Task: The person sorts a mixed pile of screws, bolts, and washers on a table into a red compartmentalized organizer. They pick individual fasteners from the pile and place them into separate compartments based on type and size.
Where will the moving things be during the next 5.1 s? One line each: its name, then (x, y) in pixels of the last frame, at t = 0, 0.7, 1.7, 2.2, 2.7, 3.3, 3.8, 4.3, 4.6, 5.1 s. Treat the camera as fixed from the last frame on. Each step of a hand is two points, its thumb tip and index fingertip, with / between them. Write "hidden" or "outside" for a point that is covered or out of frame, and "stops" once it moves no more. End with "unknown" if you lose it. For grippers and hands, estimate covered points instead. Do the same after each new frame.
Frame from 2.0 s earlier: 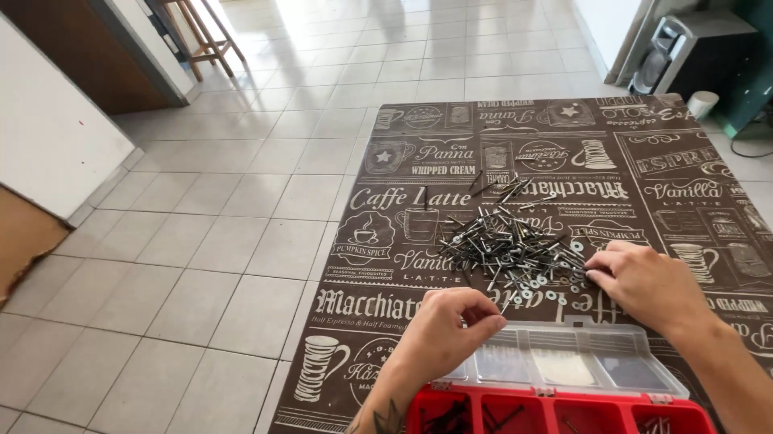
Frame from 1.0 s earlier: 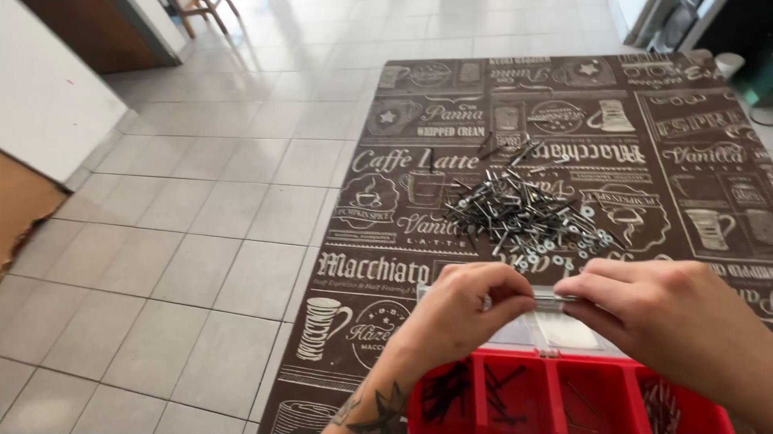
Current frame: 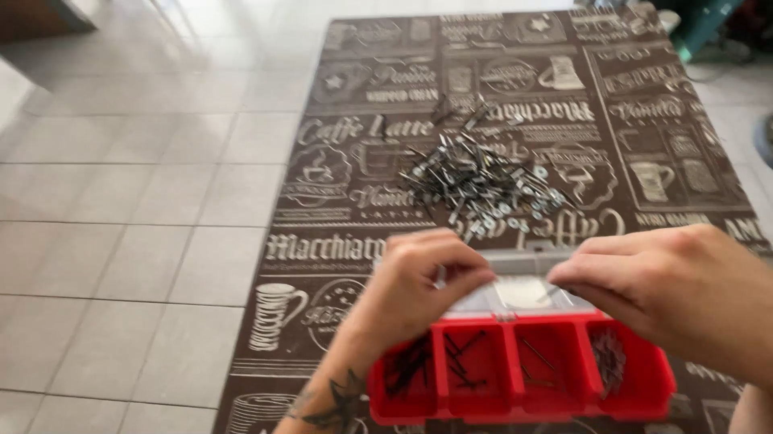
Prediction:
silver screw: hidden hidden (521, 253) (502, 259) (615, 337) hidden hidden hidden hidden hidden
left hand: (493, 274)/(484, 272) (423, 201)/(418, 200) (478, 244)/(482, 218) (495, 269)/(490, 267) (453, 241)/(451, 243) (395, 208)/(404, 189) (407, 222)/(418, 199) (396, 213)/(402, 176) (399, 213)/(407, 186) (382, 206)/(388, 187)
right hand: (573, 297)/(561, 291) (578, 216)/(564, 207) (525, 257)/(523, 253) (519, 267)/(513, 257) (608, 327)/(619, 330) (598, 301)/(643, 321) (588, 287)/(587, 285) (583, 284)/(574, 264) (582, 281)/(570, 254) (578, 279)/(559, 238)

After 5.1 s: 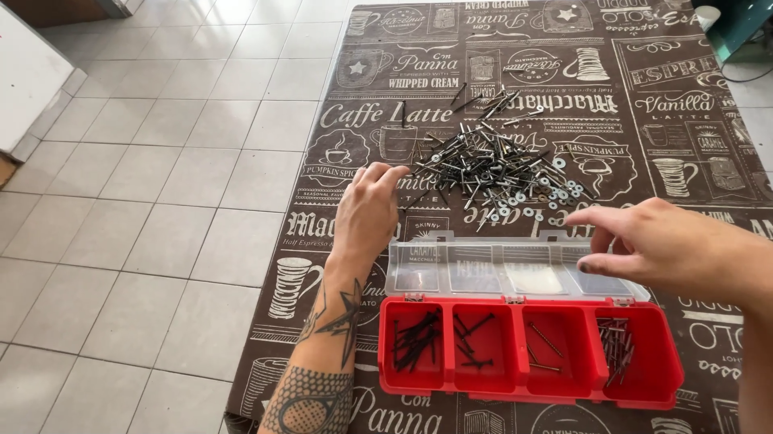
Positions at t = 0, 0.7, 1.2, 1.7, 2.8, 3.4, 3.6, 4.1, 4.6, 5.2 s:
long black screw: hidden (484, 252) (495, 257) (416, 299) hidden hidden hidden hidden hidden hidden
silver screw: hidden hidden hidden hidden hidden hidden hidden (539, 277) (540, 302) (631, 323)
left hand: (396, 187)/(403, 170) (479, 260)/(479, 249) (487, 269)/(478, 257) (413, 296)/(428, 277) (451, 217)/(450, 221) (437, 200)/(438, 194) (443, 205)/(443, 202) (508, 285)/(515, 280) (521, 309)/(501, 308) (467, 242)/(457, 248)
right hand: (583, 265)/(568, 226) (518, 271)/(505, 238) (519, 271)/(508, 253) (528, 283)/(523, 254) (541, 249)/(473, 227) (478, 211)/(473, 212) (475, 206)/(483, 210) (566, 278)/(562, 268) (559, 307)/(547, 295) (633, 317)/(632, 332)

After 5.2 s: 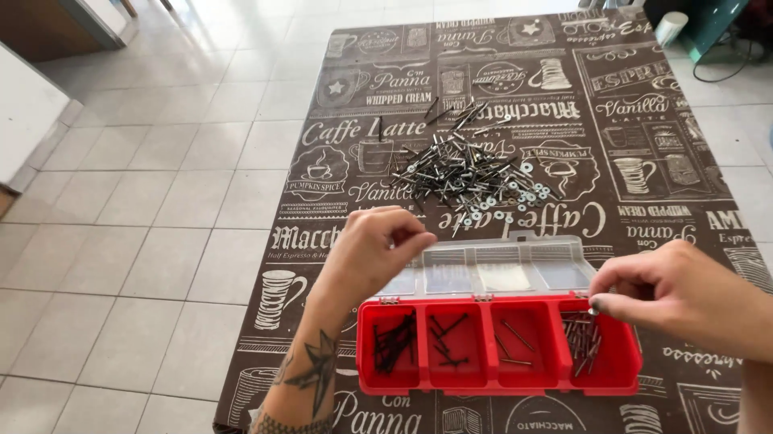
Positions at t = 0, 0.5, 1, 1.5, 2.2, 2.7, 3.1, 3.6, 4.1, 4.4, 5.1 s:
silver screw: hidden hidden hidden hidden hidden hidden (547, 264) (529, 256) (550, 276) (577, 314) hidden
left hand: (434, 241)/(426, 247) (469, 236)/(450, 243) (438, 231)/(441, 238) (453, 242)/(455, 242) (447, 243)/(447, 245) (465, 244)/(458, 241) (553, 286)/(551, 262) (519, 255)/(512, 242) (516, 254)/(501, 240) (374, 186)/(362, 210) (366, 188)/(360, 210)
right hand: (594, 304)/(595, 318) (586, 260)/(585, 268) (565, 263)/(558, 251) (559, 267)/(557, 259) (560, 270)/(564, 268) (564, 272)/(561, 258) (553, 275)/(544, 261) (543, 261)/(534, 254) (567, 277)/(558, 269) (580, 309)/(578, 316) (475, 208)/(472, 197)

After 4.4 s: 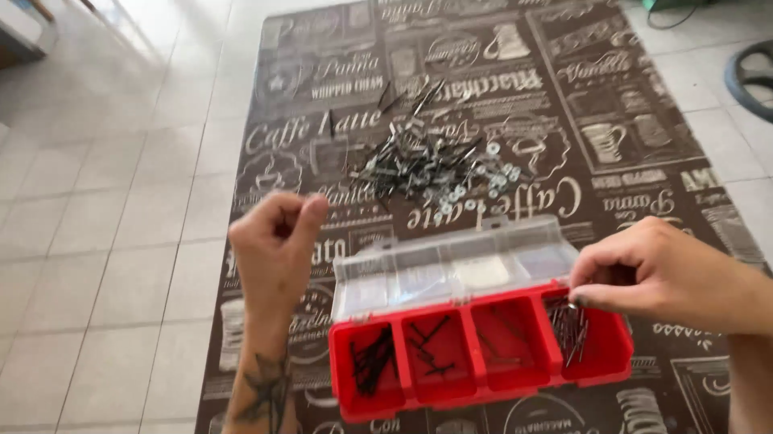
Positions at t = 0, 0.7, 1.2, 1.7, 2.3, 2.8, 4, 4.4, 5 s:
long black screw: hidden hidden hidden hidden hidden hidden (413, 269) (388, 337) hidden
left hand: (327, 195)/(318, 225) (318, 199)/(316, 225) (308, 202)/(308, 222) (306, 206)/(308, 223) (313, 207)/(314, 223) (315, 209)/(316, 223) (398, 287)/(394, 289) (376, 277)/(367, 282) (342, 211)/(368, 183)
right hand: (576, 299)/(574, 306) (449, 199)/(445, 186) (414, 145)/(414, 154) (396, 142)/(393, 144) (379, 143)/(388, 150) (381, 137)/(390, 139) (430, 268)/(422, 258) (416, 319)/(416, 322) (435, 283)/(422, 246)

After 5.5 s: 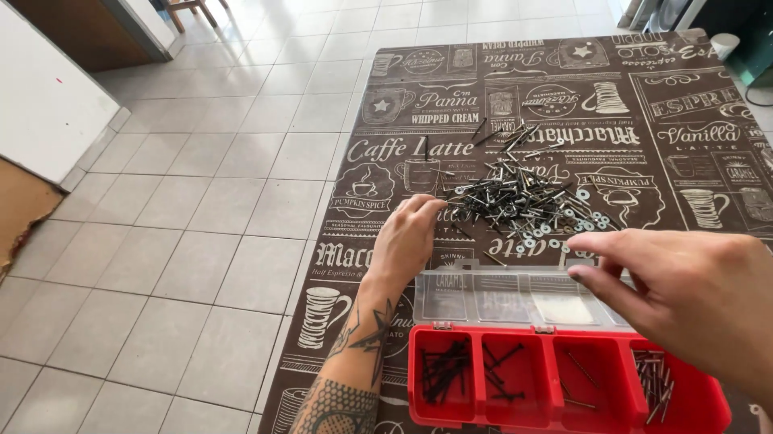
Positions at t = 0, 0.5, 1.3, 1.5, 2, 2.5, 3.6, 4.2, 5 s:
black screw: hidden hidden hidden (512, 279) (503, 309) (441, 335) hidden hidden hidden
brass screw: (495, 259) (495, 259) (495, 259) (495, 259) (495, 259) (495, 259) (498, 257) (509, 265) (530, 280)
left hand: (432, 220)/(442, 206) (427, 219)/(429, 210) (465, 236)/(470, 238) (511, 288)/(506, 277) (513, 315)/(509, 298) (452, 324)/(455, 320) (486, 251)/(490, 251) (487, 236)/(490, 243) (512, 271)/(513, 275)
right hand: (576, 276)/(568, 244) (579, 276)/(571, 245) (553, 292)/(540, 239) (537, 296)/(521, 270) (526, 299)/(526, 298) (529, 304)/(574, 308) (562, 265)/(575, 260) (559, 270)/(552, 239) (550, 292)/(537, 274)

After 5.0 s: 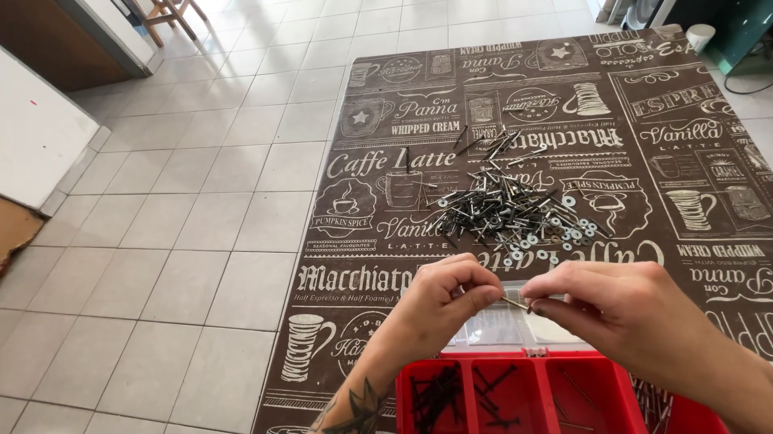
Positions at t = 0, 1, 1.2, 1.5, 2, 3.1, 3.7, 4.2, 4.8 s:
brass screw: (516, 303) (564, 333) (599, 374) (593, 406) (555, 394) stops
thin silver nail: hidden hidden hidden hidden hidden (512, 285) (513, 301) (515, 307) hidden
left hand: (498, 291)/(499, 296) (497, 304)/(493, 302) (450, 259)/(450, 257) (420, 233)/(421, 228) (426, 243)/(435, 237) (499, 295)/(499, 285) (516, 308)/(515, 297) (518, 314)/(519, 304) (529, 342)/(531, 334)
right hand: (538, 313)/(524, 295) (577, 333)/(560, 316) (598, 361)/(601, 365) (584, 388)/(614, 399) (574, 368)/(555, 333) (543, 316)/(526, 285) (533, 311)/(530, 299) (528, 317)/(527, 305) (583, 359)/(579, 346)

